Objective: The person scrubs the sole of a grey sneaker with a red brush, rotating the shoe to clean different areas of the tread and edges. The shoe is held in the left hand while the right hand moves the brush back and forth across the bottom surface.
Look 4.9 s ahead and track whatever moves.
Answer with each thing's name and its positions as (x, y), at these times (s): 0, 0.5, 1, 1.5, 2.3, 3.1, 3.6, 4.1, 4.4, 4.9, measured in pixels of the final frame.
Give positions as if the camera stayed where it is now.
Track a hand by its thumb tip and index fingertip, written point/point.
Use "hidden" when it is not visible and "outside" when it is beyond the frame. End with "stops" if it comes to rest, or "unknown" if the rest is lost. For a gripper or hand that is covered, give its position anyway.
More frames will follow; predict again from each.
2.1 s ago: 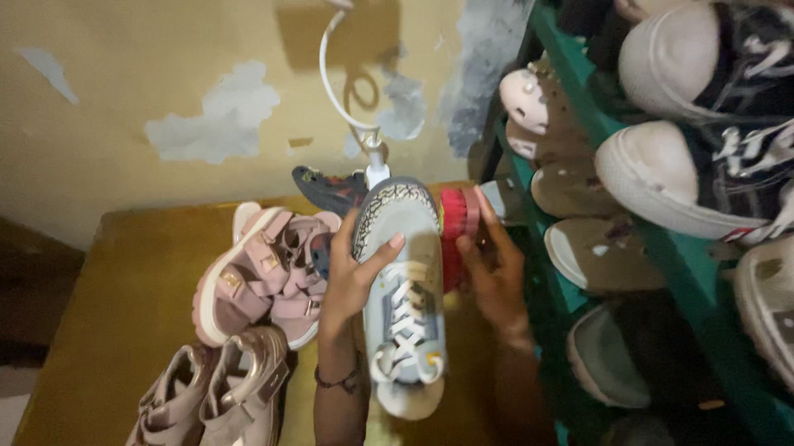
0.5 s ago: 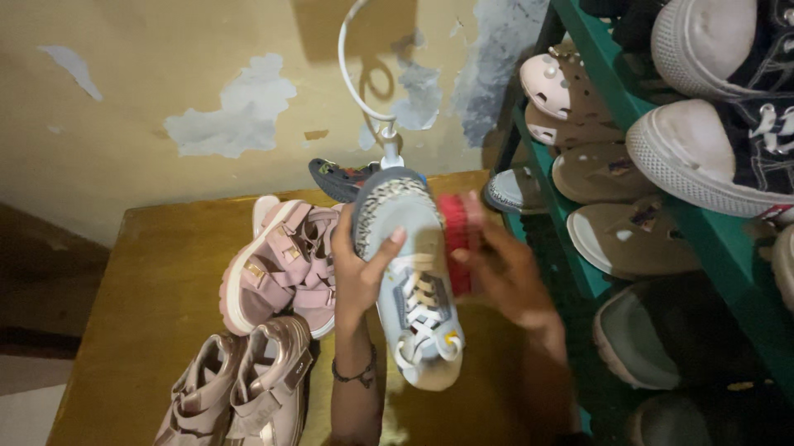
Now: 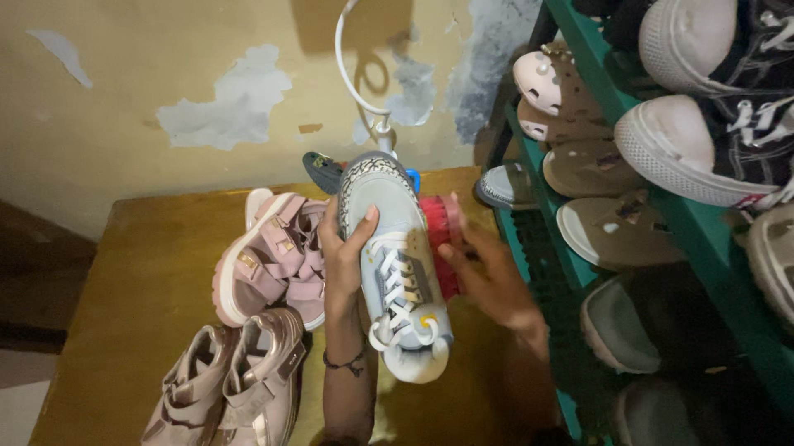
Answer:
grey sneaker with white laces: (396, 263) (396, 269) (391, 280) (383, 278) (418, 263) (410, 267) (408, 260) (423, 255) (430, 259) (405, 256)
red scrub brush: (444, 242) (450, 207) (445, 226) (435, 230) (478, 212) (452, 210) (459, 209) (490, 214) (498, 209) (465, 212)
left hand: (373, 212)/(369, 194) (388, 229)/(375, 203) (383, 232)/(377, 203) (383, 243)/(367, 207) (443, 250)/(402, 210) (417, 245)/(390, 210) (420, 239)/(381, 205) (425, 283)/(406, 224) (435, 284)/(431, 202) (432, 266)/(395, 191)
right hand: (445, 254)/(448, 212) (447, 226)/(464, 181) (453, 244)/(462, 200) (440, 249)/(447, 202) (469, 237)/(490, 191) (441, 234)/(460, 197) (437, 232)/(485, 175) (418, 268)/(516, 178) (436, 245)/(511, 169) (462, 242)/(489, 184)

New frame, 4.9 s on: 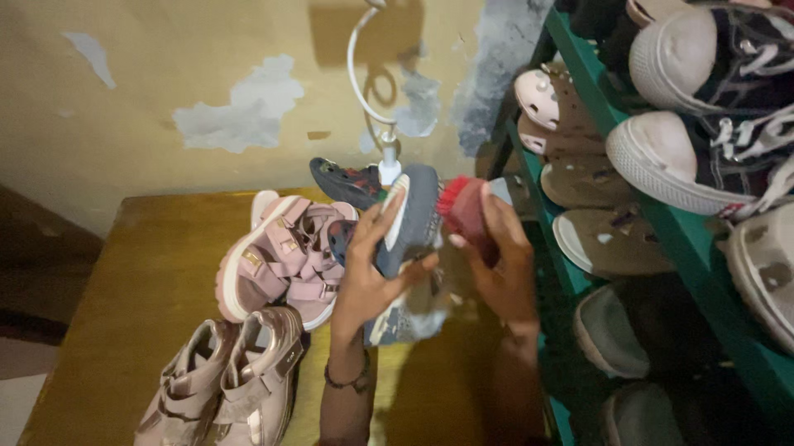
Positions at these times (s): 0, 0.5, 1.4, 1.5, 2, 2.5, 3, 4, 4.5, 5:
grey sneaker with white laces: (409, 253) (409, 242) (412, 242) (409, 244) (388, 242) (394, 245) (404, 250) (406, 253) (410, 261) (412, 291)
red scrub brush: (468, 214) (454, 225) (464, 203) (456, 206) (429, 249) (436, 233) (439, 263) (474, 220) (450, 298) (482, 221)
left hand: (435, 264)/(402, 191) (432, 278)/(419, 201) (436, 272)/(392, 188) (435, 268)/(386, 186) (413, 274)/(368, 186) (420, 276)/(376, 192) (428, 286)/(388, 194) (424, 298)/(388, 205) (419, 310)/(399, 210) (386, 326)/(405, 229)
right hand: (464, 243)/(492, 188) (466, 253)/(470, 211) (469, 241)/(472, 195) (461, 240)/(473, 193) (428, 275)/(424, 242) (452, 261)/(441, 222) (445, 282)/(442, 238) (474, 251)/(489, 202) (465, 324)/(446, 278) (461, 263)/(481, 191)

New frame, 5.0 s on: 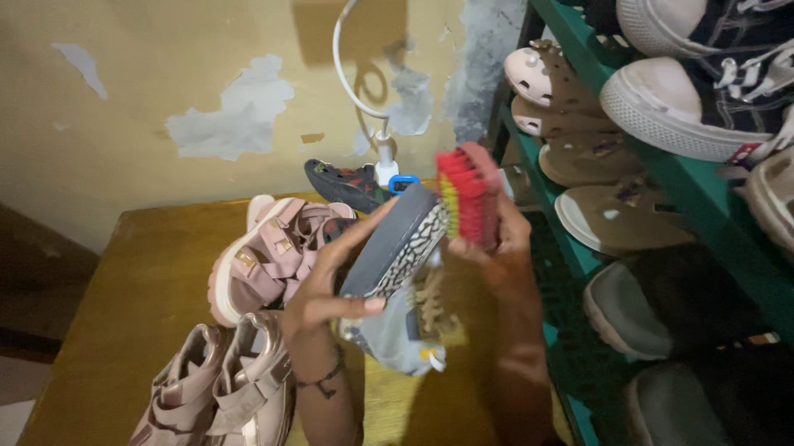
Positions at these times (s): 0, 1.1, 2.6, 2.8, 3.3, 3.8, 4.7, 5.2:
grey sneaker with white laces: (399, 275) (378, 265) (383, 270) (386, 264) (387, 255) (391, 243) (399, 251) (401, 251)
red scrub brush: (469, 197) (432, 223) (451, 212) (451, 194) (461, 197) (452, 209) (463, 190) (472, 181)
left hand: (372, 312)/(390, 212) (349, 208)/(348, 185) (382, 242)/(355, 196) (387, 238)/(357, 198) (407, 257)/(374, 208) (409, 243)/(391, 198) (411, 228)/(378, 174) (413, 229)/(388, 182)
right hand: (449, 242)/(466, 166) (432, 233)/(443, 177) (452, 249)/(463, 176) (446, 226)/(465, 155) (460, 231)/(466, 174) (473, 228)/(459, 187) (465, 222)/(471, 168) (468, 212)/(480, 157)

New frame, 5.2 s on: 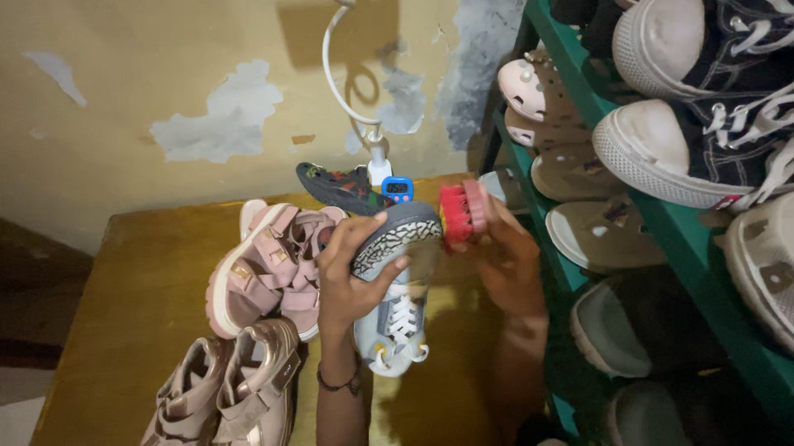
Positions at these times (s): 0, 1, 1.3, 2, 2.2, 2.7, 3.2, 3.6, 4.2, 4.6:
grey sneaker with white laces: (395, 282) (403, 291) (397, 290) (401, 291) (403, 302) (388, 294) (390, 292) (394, 284) (392, 281) (389, 280)
red scrub brush: (463, 213) (474, 219) (448, 234) (458, 236) (473, 222) (445, 236) (444, 237) (444, 239) (440, 243) (437, 255)
left hand: (406, 259)/(381, 216) (411, 269)/(391, 224) (392, 260)/(360, 219) (401, 260)/(374, 217) (417, 275)/(395, 229) (384, 261)/(355, 221) (385, 260)/(354, 220) (378, 250)/(343, 212) (371, 253)/(334, 214) (362, 248)/(324, 212)
right hand: (459, 243)/(470, 190) (468, 247)/(482, 195) (452, 264)/(459, 206) (459, 263)/(467, 208) (468, 248)/(472, 207) (451, 267)/(449, 220) (451, 268)/(450, 212) (448, 269)/(454, 208) (440, 274)/(451, 210) (441, 284)/(446, 220)

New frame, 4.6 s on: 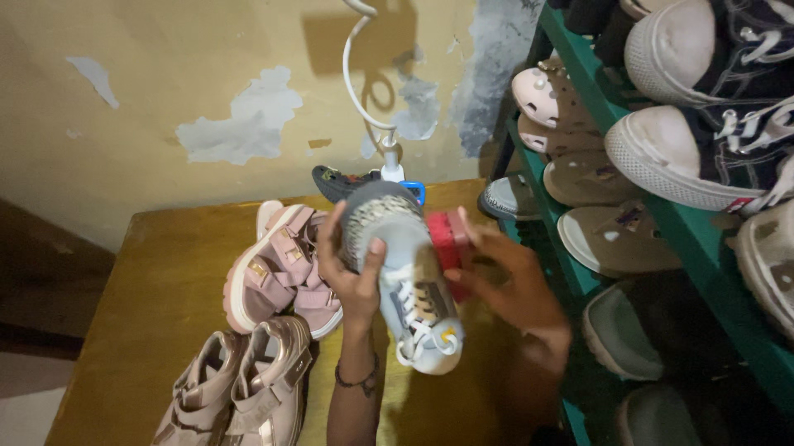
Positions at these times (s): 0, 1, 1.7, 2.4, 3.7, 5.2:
grey sneaker with white laces: (404, 273) (407, 267) (413, 270) (417, 260) (416, 265) (413, 272)
red scrub brush: (452, 249) (455, 220) (467, 214) (471, 219) (476, 211) (433, 222)
left hand: (379, 240)/(343, 205) (415, 237)/(385, 203) (421, 244)/(391, 207) (430, 240)/(394, 201) (429, 246)/(398, 206) (394, 239)/(381, 189)
right hand: (455, 278)/(462, 215) (454, 246)/(475, 189) (458, 244)/(486, 186) (480, 244)/(487, 196) (480, 231)/(479, 188) (429, 254)/(450, 190)

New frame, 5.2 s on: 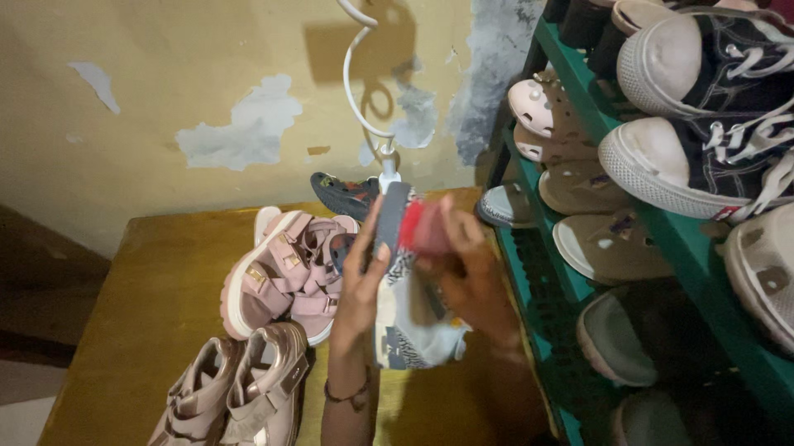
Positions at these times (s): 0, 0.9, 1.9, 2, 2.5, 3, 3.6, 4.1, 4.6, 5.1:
red scrub brush: (429, 230) (424, 275) (438, 235) (427, 264) (439, 266) (434, 236) (436, 251) (438, 266) (430, 294) (444, 267)
right hand: (426, 262)/(446, 199) (431, 309)/(422, 254) (441, 270)/(453, 214) (437, 291)/(428, 242) (440, 299)/(438, 241) (434, 272)/(444, 214) (441, 287)/(444, 227) (445, 296)/(446, 241) (439, 326)/(425, 272) (449, 295)/(449, 244)

